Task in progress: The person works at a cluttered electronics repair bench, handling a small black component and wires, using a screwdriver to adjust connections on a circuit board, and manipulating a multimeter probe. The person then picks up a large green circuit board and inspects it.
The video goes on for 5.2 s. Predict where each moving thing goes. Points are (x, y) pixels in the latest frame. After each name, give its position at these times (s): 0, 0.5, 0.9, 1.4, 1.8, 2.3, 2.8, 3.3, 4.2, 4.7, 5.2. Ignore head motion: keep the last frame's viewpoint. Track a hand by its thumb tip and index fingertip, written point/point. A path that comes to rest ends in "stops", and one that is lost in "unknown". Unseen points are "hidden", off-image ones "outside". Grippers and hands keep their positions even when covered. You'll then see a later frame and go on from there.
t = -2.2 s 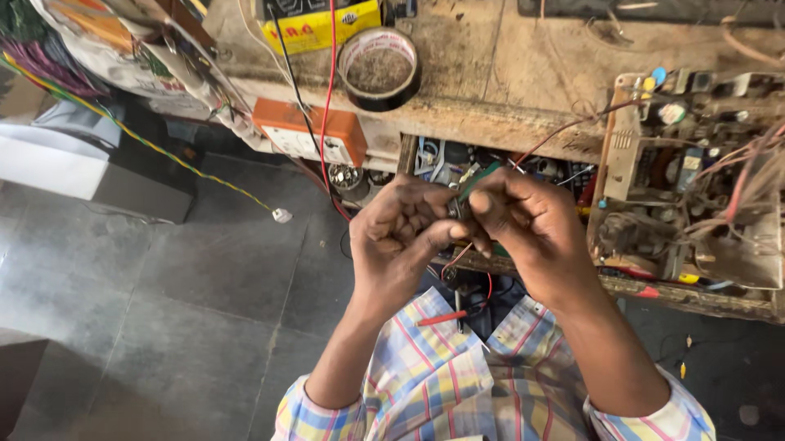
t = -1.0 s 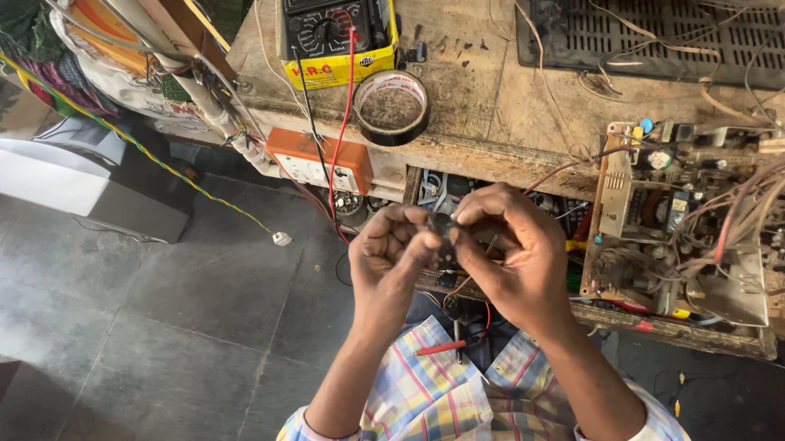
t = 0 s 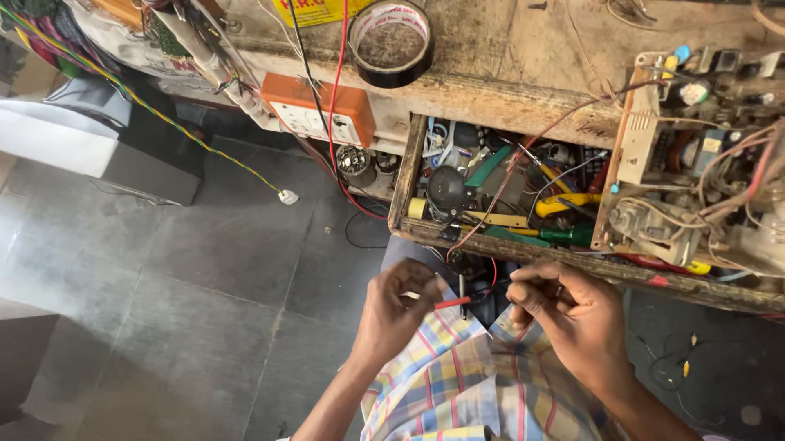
small black plastic cap: (486, 260) (498, 285) (499, 279) (483, 252) (491, 252) stops
black switch component with wires: (464, 261) (467, 266) (460, 267) (470, 273) (499, 275) (503, 271) (520, 276) (535, 282) (535, 290) (522, 284) (527, 280)
left hand: (446, 285)/(435, 275) (453, 280)/(449, 252) (445, 287)/(452, 258) (459, 278)/(462, 236) (466, 276)/(478, 237) (467, 273)/(475, 237) (469, 273)/(482, 236) (463, 269)/(484, 237) (475, 272)/(488, 246) (476, 272)/(486, 227) (476, 270)/(488, 238)
right hand: (513, 291)/(512, 275) (506, 291)/(500, 273) (507, 291)/(502, 269) (506, 271)/(503, 252) (505, 259)/(498, 240) (506, 265)/(502, 247) (497, 268)/(512, 230) (495, 268)/(507, 223) (507, 263)/(501, 244) stops

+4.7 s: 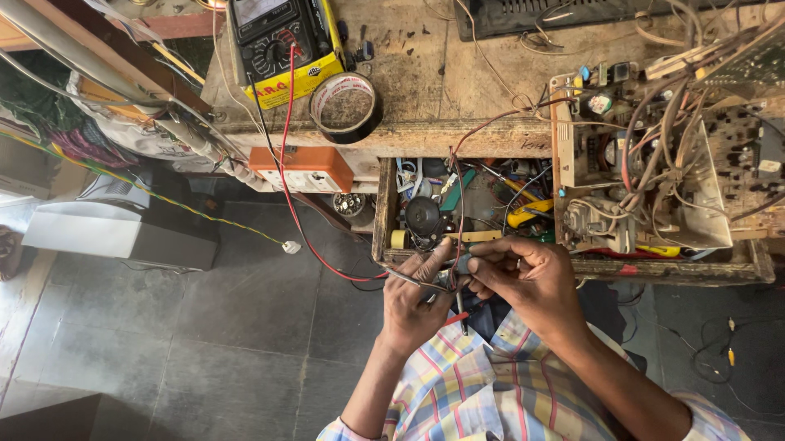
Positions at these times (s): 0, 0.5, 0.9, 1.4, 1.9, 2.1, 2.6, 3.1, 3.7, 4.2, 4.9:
small black plastic cap: (465, 263) (465, 263) (469, 244) hidden hidden hidden (458, 112) stops
black switch component with wires: (444, 278) (444, 277) (420, 261) (417, 233) (402, 210) (368, 206) (360, 212) (355, 218) (366, 219) (367, 221) (369, 215)
left hand: (454, 282)/(450, 240) (453, 281)/(452, 250) (437, 261)/(422, 235) (431, 241)/(414, 201) (407, 220)/(389, 186) (380, 224)/(352, 192) (366, 221)/(367, 206) (370, 226)/(363, 206) (382, 222)/(368, 207) stops
right hand: (477, 267)/(472, 255) (480, 267)/(473, 257) (469, 248)/(465, 232) (482, 109)/(470, 98) (479, 124)/(463, 95) (471, 207)/(452, 179) outside outside outside outside outside

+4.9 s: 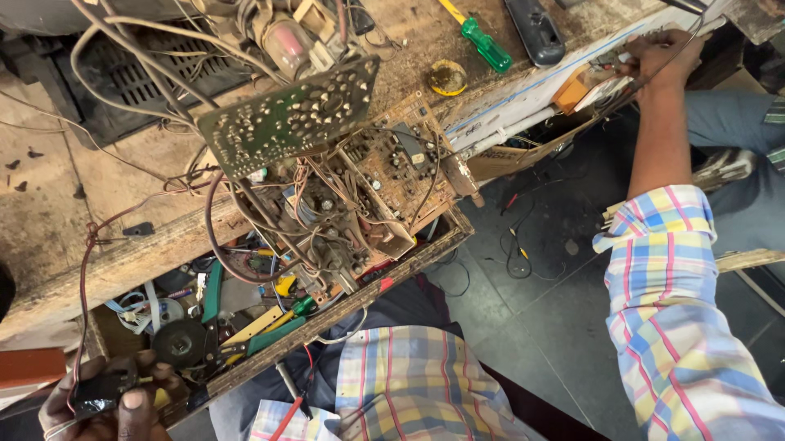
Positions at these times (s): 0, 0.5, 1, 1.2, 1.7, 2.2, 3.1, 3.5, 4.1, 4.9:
black switch component with wires: (104, 390) (112, 396) (160, 397) (142, 407) (149, 415) (141, 410) (150, 414) (131, 413) stops
small white tube: hidden (629, 51) (517, 135) (454, 182) (204, 368) (205, 368) (199, 378) (174, 412) (150, 428) outside
left hand: (136, 385)/(101, 377) (142, 401)/(97, 393) (181, 421)/(155, 372) (186, 426)/(139, 380) (196, 404)/(152, 395) (175, 396)/(136, 395) (180, 398)/(135, 399) (171, 403)/(135, 398) (172, 415)/(136, 403) (174, 411)/(133, 396)
right hand: (634, 35)/(660, 27) (639, 38)/(644, 33) (409, 193)/(409, 183) (357, 379)/(347, 370) (212, 365)/(204, 342) (227, 358)/(213, 352) (212, 378)/(207, 370) (187, 415)/(182, 401) (158, 419)/(144, 419) (161, 422)/(127, 432)

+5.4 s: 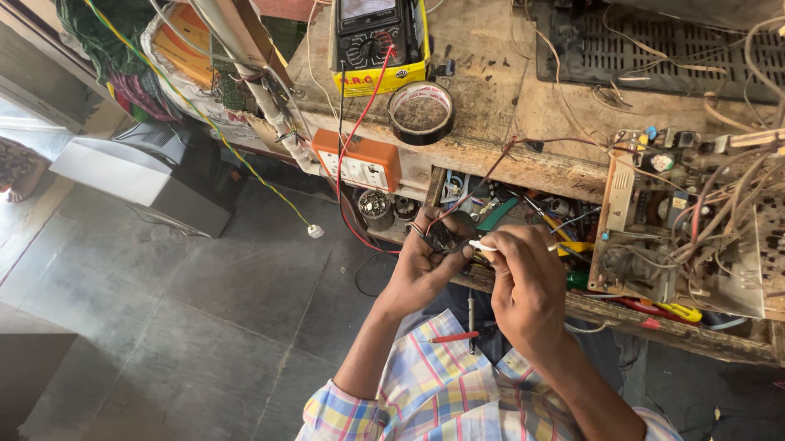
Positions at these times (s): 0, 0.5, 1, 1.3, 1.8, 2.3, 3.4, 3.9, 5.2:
black switch component with wires: (445, 236) (443, 236) (443, 235) (431, 231) (426, 230) (425, 229) (443, 256) (447, 251) (415, 234)
small white tube: (482, 246) (474, 249) (475, 248) (487, 238) (453, 240) (454, 233) (508, 265) (525, 230) (471, 285)
left hand: (466, 253)/(453, 230) (465, 254)/(454, 229) (464, 253)/(456, 227) (457, 248)/(442, 223) (451, 249)/(440, 224) (452, 246)/(437, 220) (474, 276)/(465, 231) (484, 274)/(465, 220) (451, 294)/(438, 269)
right hand: (488, 248)/(483, 238) (485, 249)/(482, 240) (485, 250)/(482, 241) (495, 241)/(496, 231) (469, 242)/(461, 229) (465, 236)/(461, 229) (513, 270)/(508, 260) (531, 233)/(527, 225) (487, 296)/(483, 282)

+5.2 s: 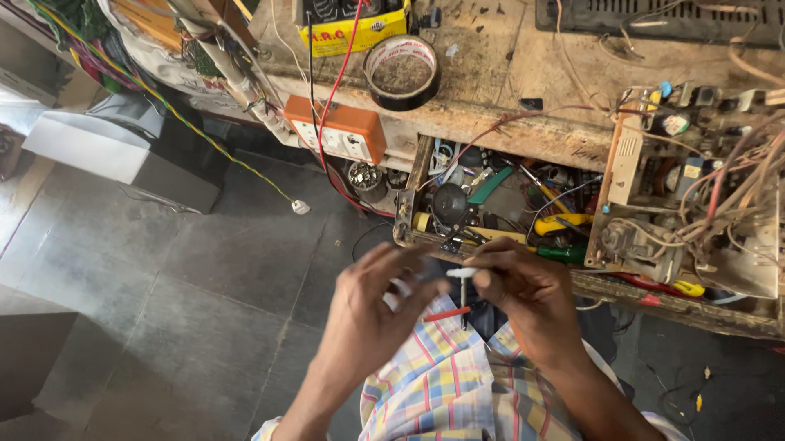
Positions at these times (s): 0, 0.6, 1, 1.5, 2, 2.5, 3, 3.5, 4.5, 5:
small white tube: (462, 272) (419, 293) (417, 294) (422, 295) (408, 284) (401, 273) (416, 282) (421, 291) (425, 296) (410, 292)
green-handled wire cutters: (471, 211) (466, 221) (462, 227) (482, 273) (433, 349) (436, 330) (441, 304) (445, 307) (451, 312) (462, 309)
left hand: (440, 284)/(426, 256) (436, 296)/(425, 281) (443, 295)/(434, 293) (433, 302)/(437, 287) (419, 290)/(421, 279) (408, 279)/(418, 263) (420, 289)/(423, 274) (423, 299)/(427, 287) (425, 305)/(431, 292) (414, 297)/(425, 284)
right hand: (479, 283)/(476, 268) (464, 233)/(482, 235) (465, 239)/(486, 237) (508, 315)/(507, 290) (438, 373)/(423, 346) (441, 364)/(422, 317) (465, 325)/(452, 271) (466, 330)/(455, 282) (468, 331)/(457, 291) (477, 319)/(465, 272)

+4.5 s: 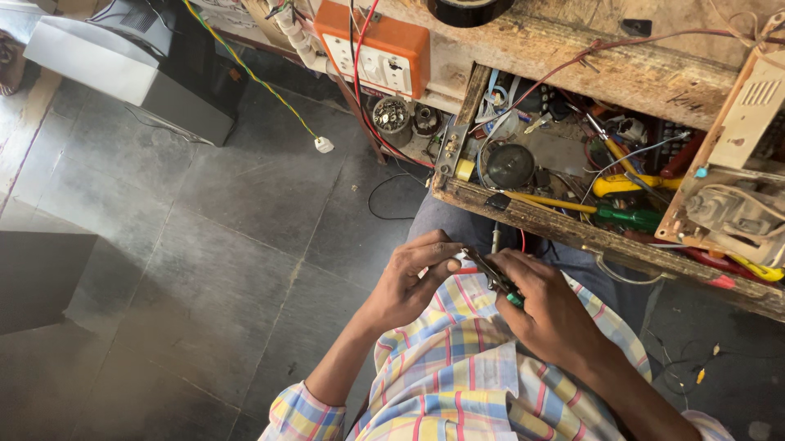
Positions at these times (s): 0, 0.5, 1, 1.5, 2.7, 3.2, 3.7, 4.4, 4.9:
black switch component with wires: (445, 156) (445, 156) (445, 156) (445, 156) (463, 183) (473, 180) (464, 176) (473, 174) (472, 173)
small white tube: (461, 255) (446, 249) (447, 234) (485, 206) (544, 195) (516, 169) (515, 162) (513, 164) (506, 170)
green-handled wire cutters: (495, 276) (535, 278) (543, 175) (564, 147) (564, 147) (564, 147) (564, 147) (564, 147) hidden
left hand: (461, 265)/(469, 251) (451, 255)/(463, 242) (454, 242)/(458, 219) (465, 227)/(483, 185) (496, 203)/(477, 146) (496, 200)/(478, 146) (491, 203)/(479, 132) (495, 200)/(485, 130) (496, 199)/(486, 130)
right hand: (501, 295)/(494, 251) (528, 286)/(520, 232) (506, 181)/(544, 144) (489, 216)/(490, 200) (544, 205)/(553, 188) (523, 170)/(524, 153) (521, 161)/(527, 154) (516, 162)/(520, 153) (509, 166)/(515, 158)

